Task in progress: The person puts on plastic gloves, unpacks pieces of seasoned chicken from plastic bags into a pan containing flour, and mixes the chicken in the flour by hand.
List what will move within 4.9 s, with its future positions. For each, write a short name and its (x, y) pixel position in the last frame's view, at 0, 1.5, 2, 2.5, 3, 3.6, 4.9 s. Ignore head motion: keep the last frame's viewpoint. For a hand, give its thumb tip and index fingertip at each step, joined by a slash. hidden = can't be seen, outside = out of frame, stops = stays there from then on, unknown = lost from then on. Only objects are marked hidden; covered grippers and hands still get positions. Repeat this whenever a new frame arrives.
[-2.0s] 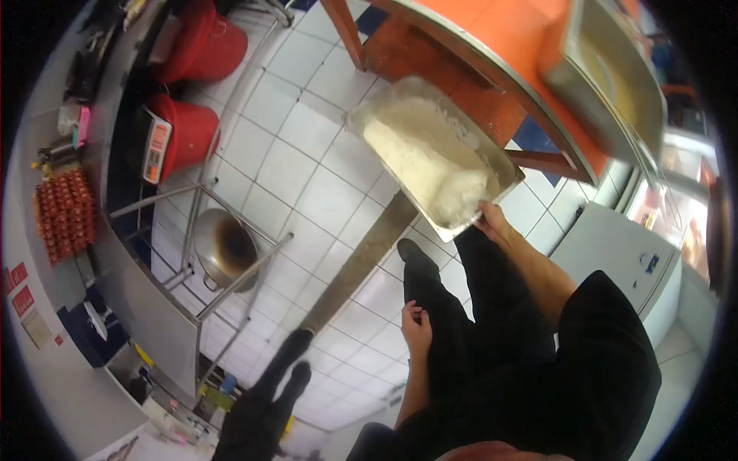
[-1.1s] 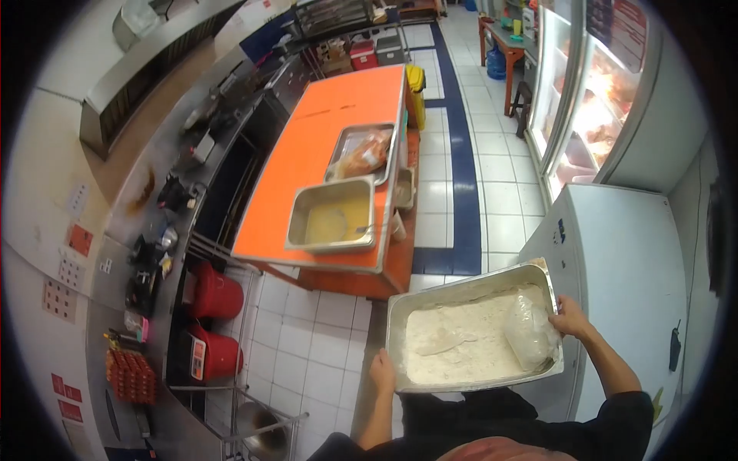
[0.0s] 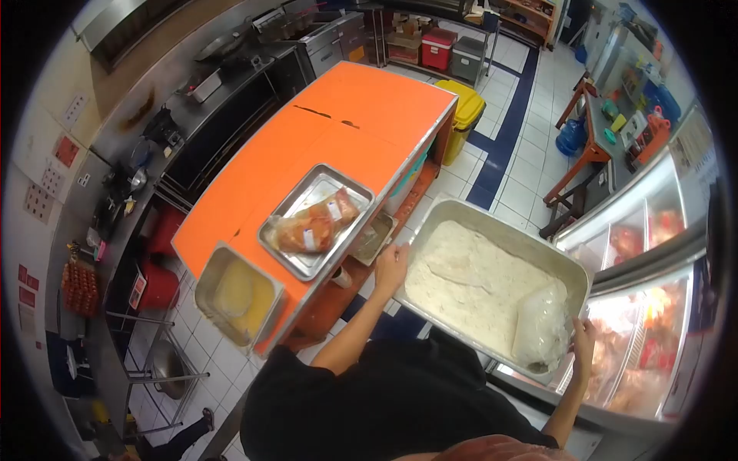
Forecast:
steel pan of flour: (492, 289) (393, 118) stops
clear plastic glove: hidden (425, 77) (418, 66) (407, 90) (406, 92) (409, 89) (411, 85)
left hand: (407, 247)/(401, 258) (383, 113)/(373, 114) (427, 75)/(417, 74) (401, 92)/(403, 97) (402, 91)/(403, 94) (403, 88)/(404, 93) (409, 84)/(401, 82)
right hand: (575, 319)/(574, 320) (431, 76)/(429, 74) (415, 54)/(411, 58) (412, 83)/(408, 86) (411, 90)/(407, 91) (418, 89)/(410, 83) (418, 87)/(416, 90)

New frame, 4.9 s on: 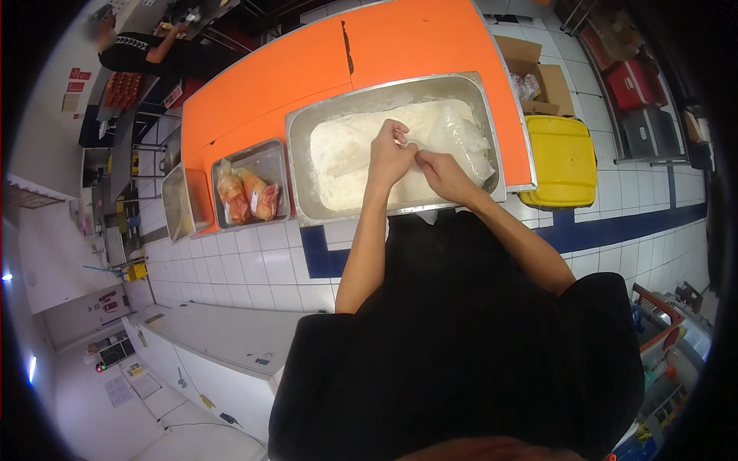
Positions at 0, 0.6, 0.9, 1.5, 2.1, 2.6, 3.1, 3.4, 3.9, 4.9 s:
clear plastic glove: (415, 150) (412, 144) (421, 141) (423, 148) (429, 149) (429, 146) (436, 157) (430, 159) (427, 164) (418, 163)
left hand: (412, 147)/(405, 134) (420, 159)/(414, 152) (424, 161)/(420, 156) (437, 169)/(434, 163) (436, 178)/(434, 173) (449, 181)/(447, 172) (429, 173)/(417, 153) (414, 163)/(405, 159) (408, 148)/(397, 142) (412, 168)/(403, 159)
right hand: (422, 163)/(417, 163) (422, 135)/(408, 139) (426, 143)/(414, 137) (424, 144)/(413, 150) (443, 138)/(424, 141) (445, 129)/(415, 130) (433, 154)/(422, 150) (433, 157)/(419, 151) (425, 166)/(420, 176) (421, 164)/(411, 154)

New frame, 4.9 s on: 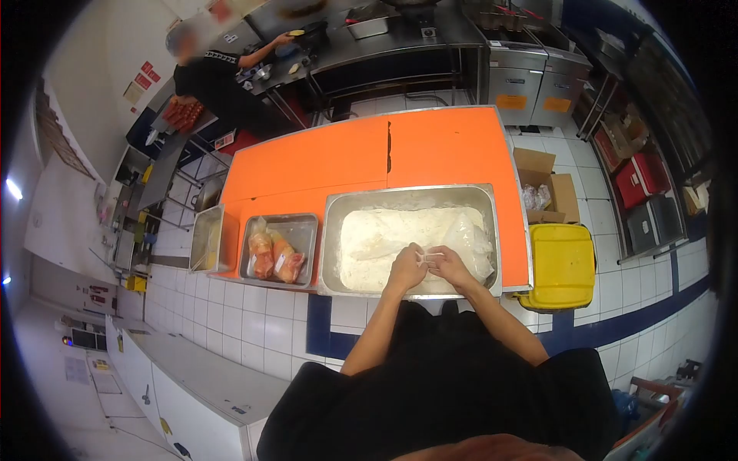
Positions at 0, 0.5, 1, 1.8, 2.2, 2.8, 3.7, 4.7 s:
clear plastic glove: (430, 258) (432, 252) (444, 242) (450, 244) (455, 248) (453, 247) hidden hidden
left hand: (425, 261)/(419, 253) (431, 253)/(432, 243) (447, 257)/(445, 252) (457, 261)/(456, 259) (461, 270)/(459, 269) (435, 257)/(432, 252) (407, 247)/(410, 247) (536, 310)/(539, 297)
right hand: (433, 259)/(426, 250) (425, 264)/(419, 253) (448, 236)/(434, 238) (460, 229)/(436, 230) (461, 232)/(449, 226) (472, 226)/(444, 226) (476, 226)/(438, 228) (463, 234)/(442, 237)

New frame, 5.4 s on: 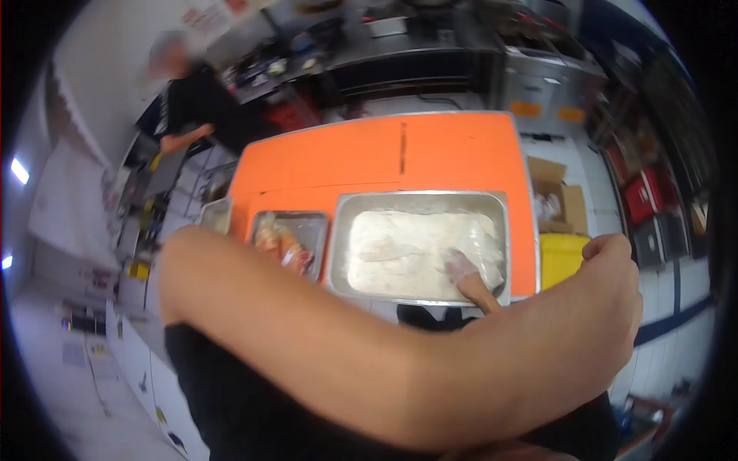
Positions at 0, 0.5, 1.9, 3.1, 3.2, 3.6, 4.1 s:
clear plastic glove: (386, 251) hidden hidden (395, 245) (405, 244) (422, 244) (422, 245)
left hand: (569, 325)/(574, 297) (472, 242)/(464, 237) (423, 274)/(420, 267) (381, 243)/(385, 245) (386, 244)/(390, 246) (399, 248)/(405, 249) (425, 259)/(423, 254)
right hand: (453, 256)/(446, 251) (450, 261)/(445, 259) (453, 272)/(452, 263) (459, 269)/(466, 265) (446, 264)/(448, 260) (437, 258)/(433, 261) (438, 261)/(433, 262)

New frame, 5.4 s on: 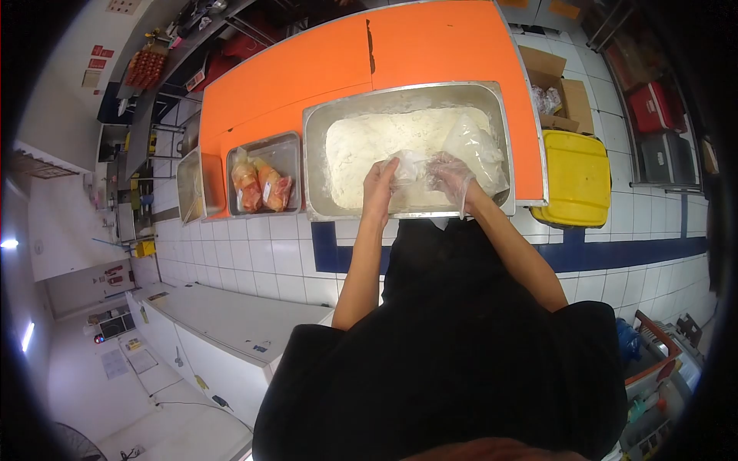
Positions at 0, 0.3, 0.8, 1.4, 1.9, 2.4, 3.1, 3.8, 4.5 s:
clear plastic glove: (412, 168) (408, 173) (416, 172) (410, 174) (394, 165) (382, 170) (380, 169) (381, 171) (411, 159)
left hand: (395, 162)/(398, 161) (388, 169)/(384, 169) (400, 165)/(397, 166) (398, 170)/(405, 166) (384, 170)/(386, 159) (372, 169)/(376, 160) (372, 160)/(380, 173) (368, 166)/(378, 166) (398, 158)/(405, 156)
right hand: (428, 166)/(427, 163) (425, 171)/(427, 168) (436, 167)/(437, 161) (412, 182)/(412, 169) (406, 173)/(405, 171) (389, 181)/(389, 181) (387, 185)/(385, 187) (397, 196)/(395, 191) (420, 185)/(428, 182)

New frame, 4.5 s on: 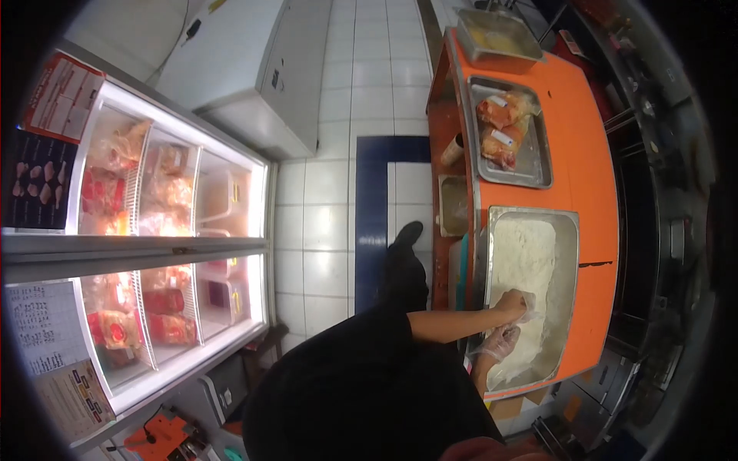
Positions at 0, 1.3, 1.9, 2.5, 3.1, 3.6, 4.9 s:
clear plastic glove: (525, 316) (537, 298) (536, 298) (545, 314) (538, 317) (539, 318) (558, 323)
left hand: (527, 304)/(525, 307) (546, 286)/(527, 313) (547, 296)/(543, 299) (558, 302)/(556, 308) (555, 312)/(542, 310) (559, 316)/(551, 305) (589, 313)/(586, 329)
right hand: (502, 322)/(503, 328) (517, 312)/(520, 312) (517, 317)/(519, 312) (517, 322)/(518, 320) (518, 331)/(522, 324) (516, 325)/(534, 317) (563, 348)/(561, 346)

